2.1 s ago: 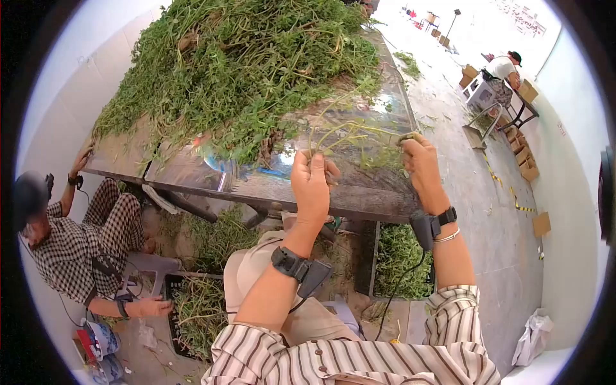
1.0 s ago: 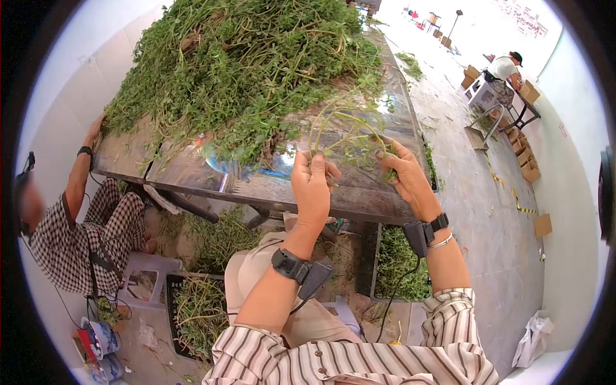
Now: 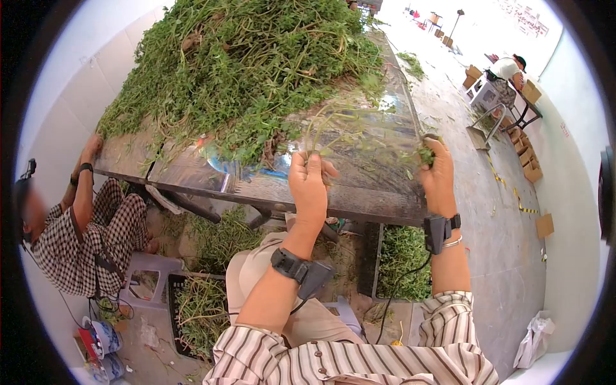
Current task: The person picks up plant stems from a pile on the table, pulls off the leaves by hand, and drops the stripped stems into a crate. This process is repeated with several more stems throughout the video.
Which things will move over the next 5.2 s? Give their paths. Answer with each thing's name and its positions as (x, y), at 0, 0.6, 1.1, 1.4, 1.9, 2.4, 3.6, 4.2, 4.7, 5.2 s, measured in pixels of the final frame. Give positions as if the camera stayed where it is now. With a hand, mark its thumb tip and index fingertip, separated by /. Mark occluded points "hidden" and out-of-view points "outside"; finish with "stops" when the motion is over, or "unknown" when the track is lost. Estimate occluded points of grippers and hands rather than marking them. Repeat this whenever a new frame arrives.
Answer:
thin branching green stem: (339, 125) (351, 127) (350, 129) (353, 133) (361, 133) (365, 138) (375, 146) (371, 150) (393, 163) (393, 163)
left hand: (315, 152)/(320, 161) (323, 153)/(328, 162) (328, 155)/(333, 162) (327, 155)/(332, 162) (332, 156)/(336, 163) (338, 159)/(342, 165) (340, 160)/(343, 167) (337, 161)/(340, 167) (363, 173)/(364, 181) (364, 173)/(366, 182)
right hand: (426, 141)/(426, 137) (383, 137)/(376, 136) (377, 137)/(372, 137) (393, 135)/(387, 137) (418, 115)/(412, 119) (395, 127)/(391, 120) (435, 169)/(440, 152) (423, 157)/(425, 155) (444, 146)/(451, 155) (435, 138)/(436, 141)

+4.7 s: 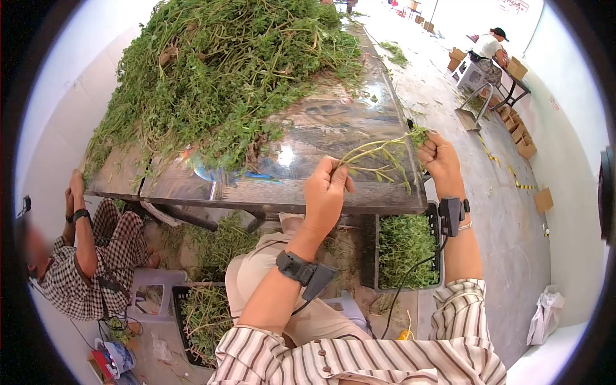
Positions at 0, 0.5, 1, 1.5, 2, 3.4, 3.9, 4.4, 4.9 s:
thin branching green stem: (375, 152) (376, 152) (367, 150) (359, 144) (358, 143) (327, 135) (161, 252) (199, 329) (211, 350)
left hand: (344, 165)/(347, 173) (346, 165)/(349, 174) (340, 164)/(343, 172) (331, 161)/(335, 169) (330, 161)/(333, 168) (294, 157)/(300, 165) (155, 281)/(163, 282) (185, 348)/(191, 350) (217, 372)/(221, 373)
right hand: (427, 130)/(435, 138) (417, 123)/(419, 125) (427, 119)/(428, 121) (422, 132)/(416, 131) (394, 145)/(392, 137) (414, 174)/(419, 181) (411, 172)/(412, 171) (417, 166)/(421, 158) (417, 167)/(420, 161)

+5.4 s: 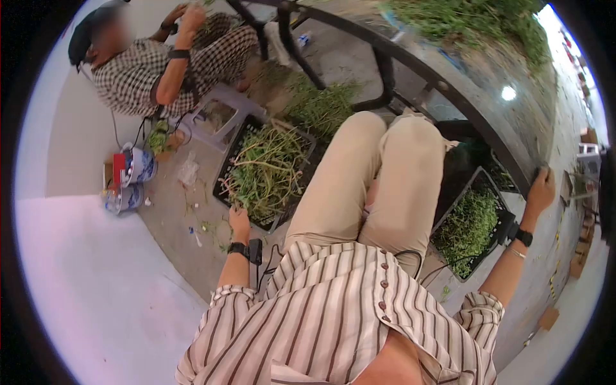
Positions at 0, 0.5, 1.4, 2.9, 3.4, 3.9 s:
left hand: (244, 210)/(230, 206) (265, 156)/(257, 140) (472, 170)/(472, 121) (565, 212)/(580, 201) (581, 241)/(589, 214) (531, 45)/(520, 20)

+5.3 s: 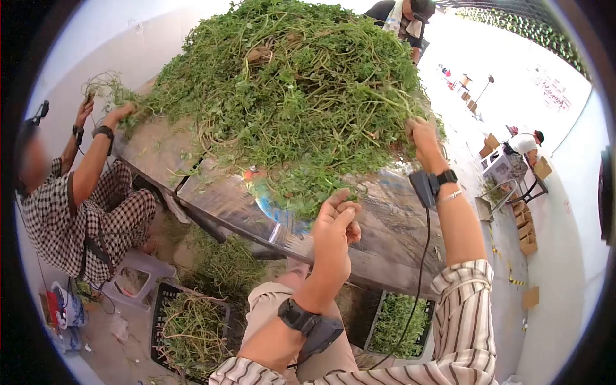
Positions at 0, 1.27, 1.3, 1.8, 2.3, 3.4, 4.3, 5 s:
thick forked green stem: (393, 104) (393, 204) (392, 204) (386, 203) (390, 203) (374, 191) (391, 205) (389, 204)
left hand: (351, 209)/(347, 192) (401, 216)/(405, 212) (400, 215)/(403, 211) (391, 214)/(396, 213) (398, 218)/(401, 214) (373, 211)/(380, 207) (387, 220)/(393, 216) (394, 218)/(392, 219)
right hand: (410, 122)/(407, 127) (418, 248)/(413, 248) (419, 246)/(413, 247) (415, 244)/(412, 241) (417, 230)/(414, 221) (424, 186)/(423, 178) (451, 178)/(450, 183) (455, 181)/(449, 185)

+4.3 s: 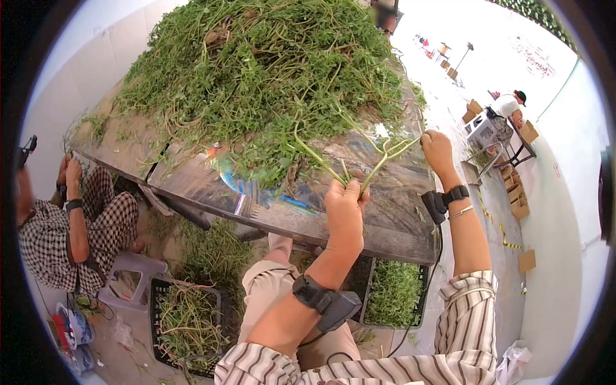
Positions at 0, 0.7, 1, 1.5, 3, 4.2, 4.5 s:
thick forked green stem: (361, 166) (355, 162) (344, 165) (340, 162) (328, 157) (321, 162) (332, 170)
left hand: (353, 178)/(359, 173) (358, 174)/(358, 175) (362, 175)/(352, 173) (364, 172)/(348, 163) (339, 162)/(345, 184) (343, 169)/(349, 184) (349, 170)/(353, 188)
right hand: (427, 134)/(426, 140) (428, 133)/(421, 138) (402, 148)/(396, 154) (383, 178)/(379, 170) (394, 171)/(388, 176) (407, 165)/(401, 168) (383, 218)/(394, 219)

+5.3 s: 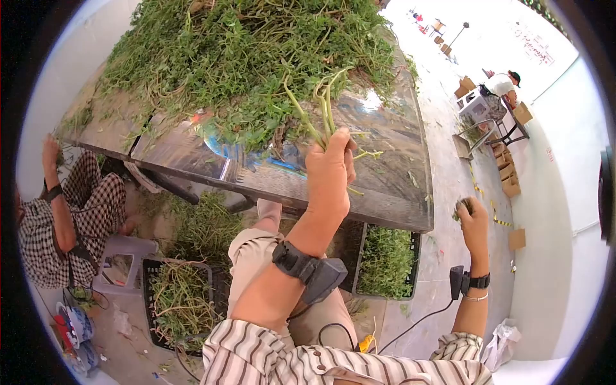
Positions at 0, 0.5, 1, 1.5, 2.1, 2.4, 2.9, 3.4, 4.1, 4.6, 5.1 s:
thick forked green stem: (325, 120) (349, 129) (367, 124) (381, 111) (382, 166) (381, 191) stops
leafy branching green stem: hidden hidden hidden (350, 98) (305, 112) (321, 101) (340, 103) (342, 108) (344, 102) (347, 108) (346, 107)
left hand: (344, 131)/(348, 148) (370, 142)/(372, 159) (393, 163)/(390, 166) (378, 143)/(369, 124) (332, 132)/(339, 127) (341, 132)/(347, 132) (352, 133)/(358, 131) (358, 137)/(364, 139) stops
right hand: (457, 207)/(458, 209) (437, 173)/(426, 166) (365, 136)/(365, 106) (384, 132)/(383, 100) (358, 180)/(341, 147) (362, 182)/(356, 150) (371, 134)/(364, 113) (372, 138)/(375, 133) (405, 111)/(394, 107) (398, 81)/(390, 56) (396, 83)/(397, 80)

